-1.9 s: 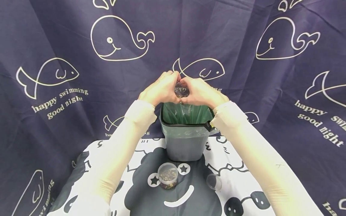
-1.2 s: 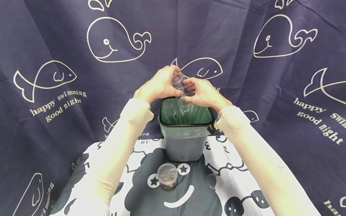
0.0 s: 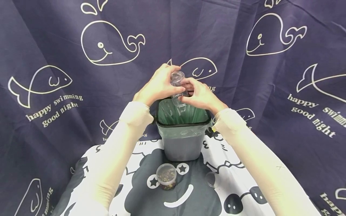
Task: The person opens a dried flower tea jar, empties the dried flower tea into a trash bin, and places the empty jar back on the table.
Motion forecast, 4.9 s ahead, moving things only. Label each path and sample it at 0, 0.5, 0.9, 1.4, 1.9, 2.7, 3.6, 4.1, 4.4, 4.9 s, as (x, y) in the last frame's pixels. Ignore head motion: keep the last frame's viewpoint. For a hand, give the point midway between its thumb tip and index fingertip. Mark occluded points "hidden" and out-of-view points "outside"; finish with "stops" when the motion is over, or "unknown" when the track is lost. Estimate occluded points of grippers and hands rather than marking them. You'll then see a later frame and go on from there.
tall clear plastic jar: (180, 89) (179, 95) (179, 98) (180, 94) (177, 96) (183, 134) (196, 168) (195, 172) stops
left hand: (185, 79) (178, 95) (179, 103) (182, 100) (182, 102) (190, 139) (202, 171) (202, 175) stops
right hand: (183, 91) (184, 97) (182, 98) (184, 87) (209, 101) (218, 150) (214, 172) (213, 176) stops

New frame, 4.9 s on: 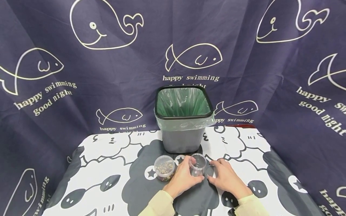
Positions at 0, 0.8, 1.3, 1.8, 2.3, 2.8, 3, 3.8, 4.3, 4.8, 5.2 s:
wide clear flower tea jar: (165, 169) (165, 169) (165, 169) (164, 168) (162, 169) (161, 169) (161, 169) (160, 168) (156, 158) (154, 153) (155, 152)
wide translucent jar lid: (164, 164) (164, 164) (164, 164) (164, 164) (162, 165) (162, 165) (162, 165) (161, 163) (158, 153) (158, 148) (158, 147)
left hand: (203, 170) (197, 165) (172, 152) (164, 165) (164, 171) (165, 172) (164, 172) (164, 171) (160, 159) (159, 154) (159, 154)
right hand: (213, 171) (217, 163) (210, 145) (174, 153) (163, 161) (163, 165) (163, 165) (163, 165) (159, 152) (156, 148) (158, 146)

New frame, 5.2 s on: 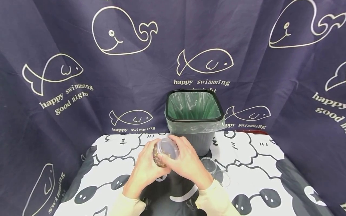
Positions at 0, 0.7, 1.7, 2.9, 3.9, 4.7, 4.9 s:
wide translucent jar lid: (168, 149) (169, 149) (169, 151) (167, 153) (169, 156) stops
left hand: (169, 155) (171, 157) (171, 159) (168, 158) (171, 159) (173, 161) (172, 161)
right hand: (168, 147) (167, 149) (167, 150) (163, 152) (167, 158) (169, 164) (170, 163)

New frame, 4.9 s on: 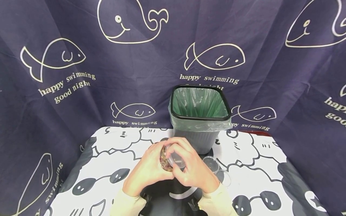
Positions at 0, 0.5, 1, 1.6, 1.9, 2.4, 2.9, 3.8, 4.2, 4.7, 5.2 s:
wide clear flower tea jar: (170, 158) (170, 157) (169, 156) (170, 157) (170, 157) (170, 158) (171, 159) (170, 158) (169, 157) (163, 153) (150, 148)
left hand: (176, 160) (176, 158) (176, 159) (176, 160) (176, 161) (176, 160) (177, 161) (176, 161) (175, 161) (169, 156) (156, 149)
right hand: (175, 162) (171, 151) (175, 151) (176, 153) (176, 154) (178, 156) (180, 158) (183, 159) (185, 157) (186, 155) (182, 156)

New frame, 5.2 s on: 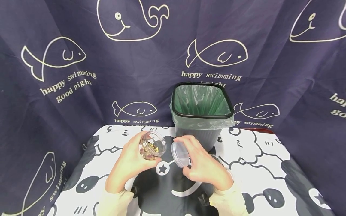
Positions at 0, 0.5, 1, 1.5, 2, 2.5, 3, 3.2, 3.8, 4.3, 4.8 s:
wide clear flower tea jar: (152, 146) (151, 145) (151, 145) (151, 145) (151, 144) (151, 144) (150, 144) (150, 144) (157, 129) (166, 102) (179, 83)
wide translucent jar lid: (181, 154) (175, 161) (174, 168) (175, 171) (175, 171) (175, 171) (175, 172) (176, 174) (179, 178) stops
left hand: (158, 148) (157, 146) (157, 146) (157, 146) (157, 146) (157, 146) (156, 144) (156, 144) (161, 130) (169, 105) (182, 85)
right hand: (184, 155) (179, 160) (177, 170) (179, 174) (179, 175) (179, 175) (178, 176) (177, 174) (174, 173) (174, 180) (176, 180)

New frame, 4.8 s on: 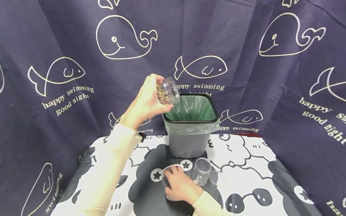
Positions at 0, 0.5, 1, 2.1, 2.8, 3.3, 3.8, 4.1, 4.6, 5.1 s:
wide clear flower tea jar: (167, 92) (173, 82) (175, 82) (180, 93) (182, 93) (184, 92) stops
left hand: (170, 93) (177, 83) (179, 83) (181, 93) (184, 94) (185, 93) (183, 92) (185, 93) (186, 92) (189, 92)
right hand: (169, 183) (168, 171) (181, 140) (187, 84) (185, 92) (187, 92) (188, 92) (189, 91) (191, 91) (194, 93)

